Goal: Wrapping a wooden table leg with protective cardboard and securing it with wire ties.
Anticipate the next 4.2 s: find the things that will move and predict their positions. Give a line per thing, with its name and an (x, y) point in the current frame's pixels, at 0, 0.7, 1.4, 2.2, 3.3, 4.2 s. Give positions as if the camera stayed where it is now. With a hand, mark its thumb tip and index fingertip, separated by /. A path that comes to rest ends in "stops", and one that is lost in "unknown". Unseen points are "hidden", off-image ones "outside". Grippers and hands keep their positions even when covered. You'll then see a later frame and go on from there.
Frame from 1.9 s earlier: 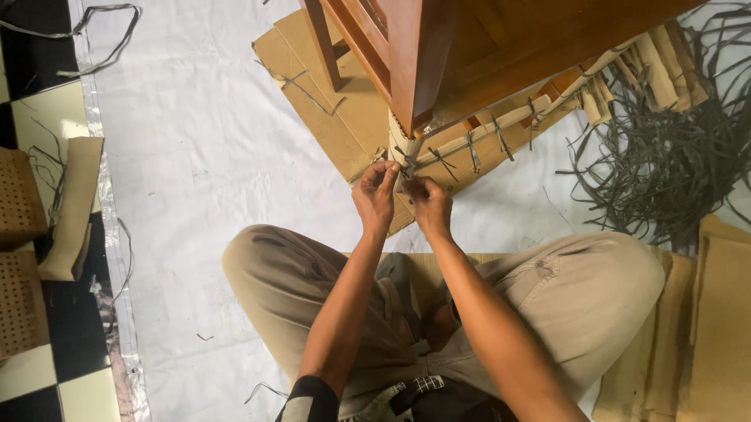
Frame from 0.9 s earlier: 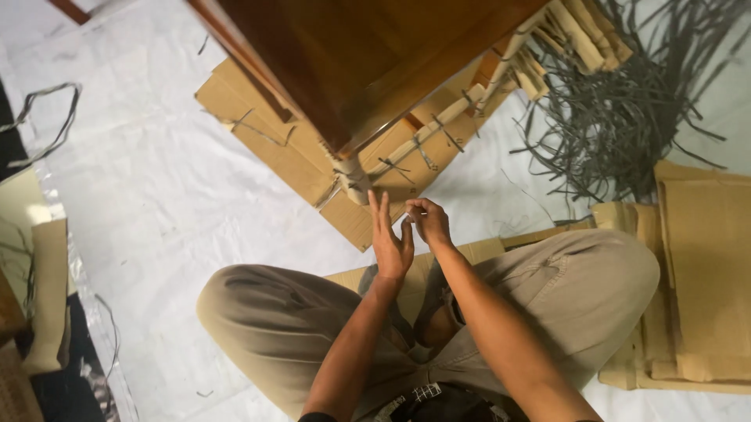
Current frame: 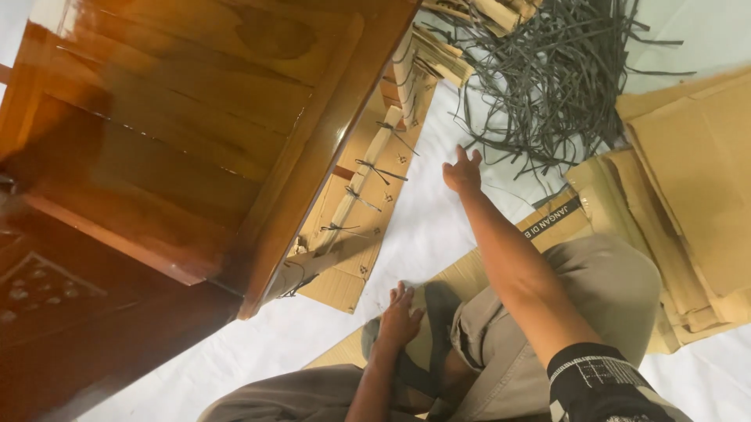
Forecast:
dark gray tie strip: (476, 144) (378, 227) (363, 297) (292, 278) (300, 269) (311, 299)
left hand: (422, 313)/(412, 290) (368, 276)/(372, 270) (369, 304)/(375, 301) (263, 269)/(257, 247) (273, 290)/(277, 285) (314, 290)/(317, 293)
right hand: (447, 165)/(459, 148) (380, 264)/(374, 256) (346, 266)/(348, 267) (297, 252)/(294, 249) (321, 243)/(324, 237) (326, 304)/(325, 304)

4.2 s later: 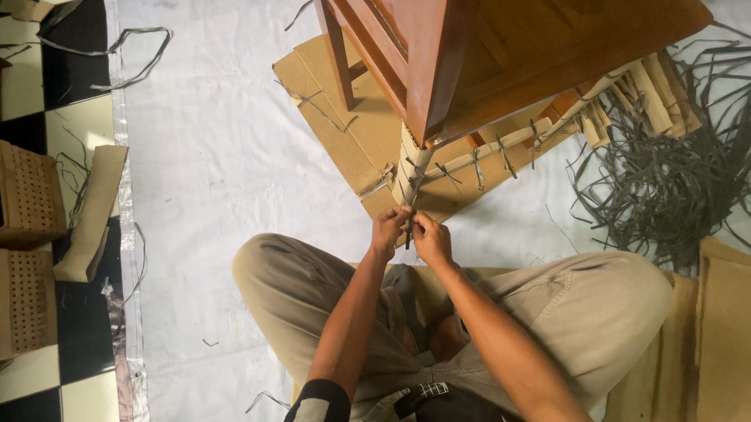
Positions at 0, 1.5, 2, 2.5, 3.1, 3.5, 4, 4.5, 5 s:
dark gray tie strip: (410, 211) (407, 207) (409, 206) (406, 208) (403, 195) stops
left hand: (410, 209)/(409, 214) (405, 209)/(403, 216) (400, 204)/(407, 204) (400, 219)/(404, 209) (383, 200)/(383, 201) (384, 192)/(381, 192) (384, 201)/(390, 195) (397, 217)/(401, 211) (400, 196)/(403, 201)
right hand: (414, 225)/(413, 224) (412, 214)/(407, 210) (413, 212)/(413, 212) (412, 217)/(406, 212) (425, 200)/(427, 198) (430, 204)/(423, 199) (421, 211)/(419, 203) (412, 206)/(403, 199) (410, 205)/(409, 204)

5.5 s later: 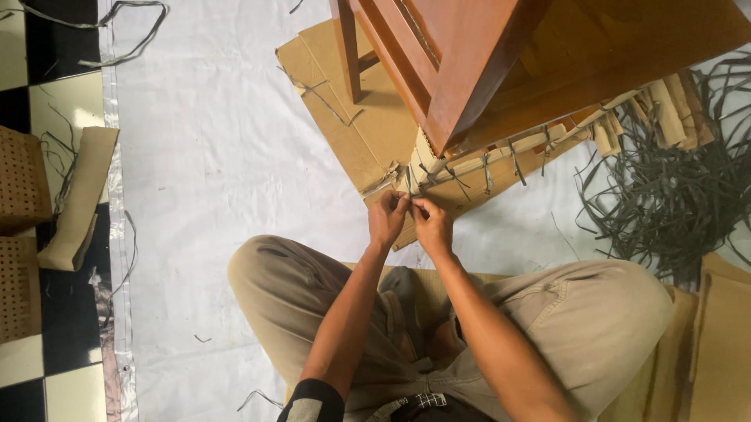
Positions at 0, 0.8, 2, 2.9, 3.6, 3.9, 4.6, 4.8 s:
left hand: (407, 197)/(406, 202) (407, 194)/(409, 204) (401, 198)/(399, 200) (394, 176)/(395, 179) (413, 191)/(412, 189) (399, 204)/(398, 185) (408, 201)/(400, 201) (416, 205)/(407, 209)
right hand: (413, 208)/(410, 205) (414, 205)/(413, 201) (410, 209)/(410, 203) (422, 215)/(421, 212) (422, 217)/(421, 216) (428, 218)/(428, 212) (452, 237)/(452, 233) (472, 240)/(471, 237)

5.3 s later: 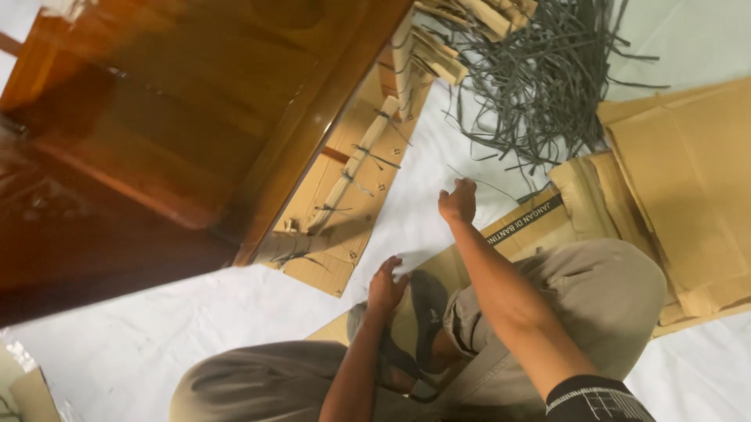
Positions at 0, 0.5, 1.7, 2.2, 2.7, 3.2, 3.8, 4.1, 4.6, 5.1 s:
dark gray tie strip: hidden (469, 167) (360, 259) (328, 243) (320, 243) (318, 242) (323, 248) (324, 252) (322, 260) (317, 255)
left hand: (407, 278)/(400, 263) (409, 283)/(403, 265) (370, 268)/(366, 264) (304, 249)/(300, 244) (306, 242)/(303, 235) (301, 245)/(298, 251) (318, 256)/(319, 259) (324, 256)/(326, 257) (327, 263)/(328, 264) (326, 271)/(324, 268)
right hand: (444, 191)/(456, 182) (461, 180)/(465, 169) (357, 244)/(356, 242) (347, 218)/(349, 224) (334, 230)/(335, 231) (338, 229)/(339, 229) (333, 254)/(338, 250) (331, 261)/(333, 260) (320, 281)/(324, 280) (318, 258)/(321, 253)

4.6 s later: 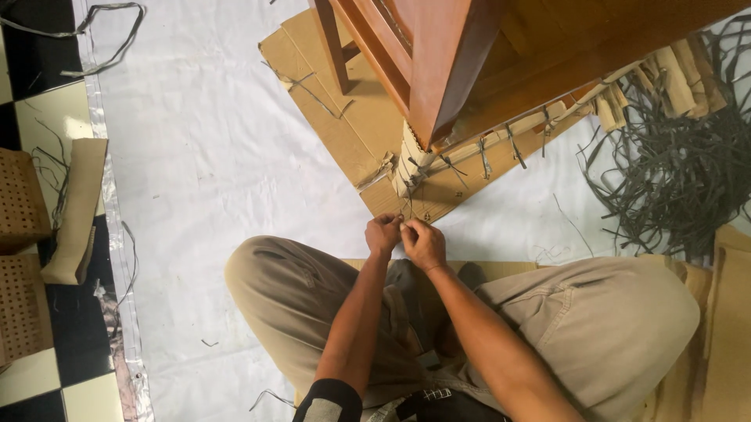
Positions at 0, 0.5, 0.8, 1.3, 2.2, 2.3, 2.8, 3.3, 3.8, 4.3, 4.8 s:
dark gray tie strip: (406, 212) (401, 206) (402, 206) (399, 209) (403, 204) (402, 204) (403, 205) (400, 193) (402, 199) (405, 210) (406, 206)
left hand: (402, 218)/(399, 219) (404, 224)/(401, 221) (403, 226)/(402, 221) (395, 214)/(394, 214) (397, 207)/(402, 205) (398, 209)/(401, 204) (398, 211)/(396, 206) (385, 191)/(384, 188) (387, 197)/(383, 196) (406, 212)/(404, 212) (404, 217)/(402, 213)
right hand: (402, 228)/(405, 230) (400, 208)/(402, 206) (399, 210)/(401, 208) (404, 215)/(400, 209) (402, 208)/(405, 203) (402, 207)/(406, 205) (401, 209)/(403, 206) (417, 201)/(418, 201) (417, 210)/(420, 210) (400, 218)/(399, 222) (405, 204)/(410, 203)

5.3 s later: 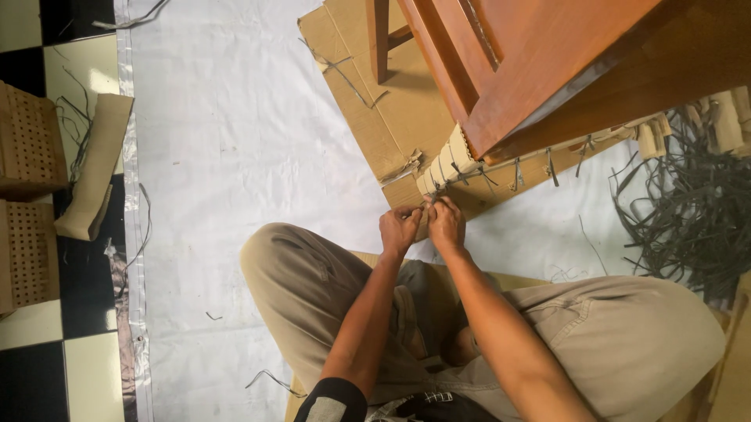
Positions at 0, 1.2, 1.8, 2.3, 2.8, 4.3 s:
left hand: (419, 212)/(420, 210) (419, 196)/(420, 203) (417, 197)/(418, 200) (420, 205)/(419, 198) (418, 202)/(418, 198) (419, 213)/(422, 210)

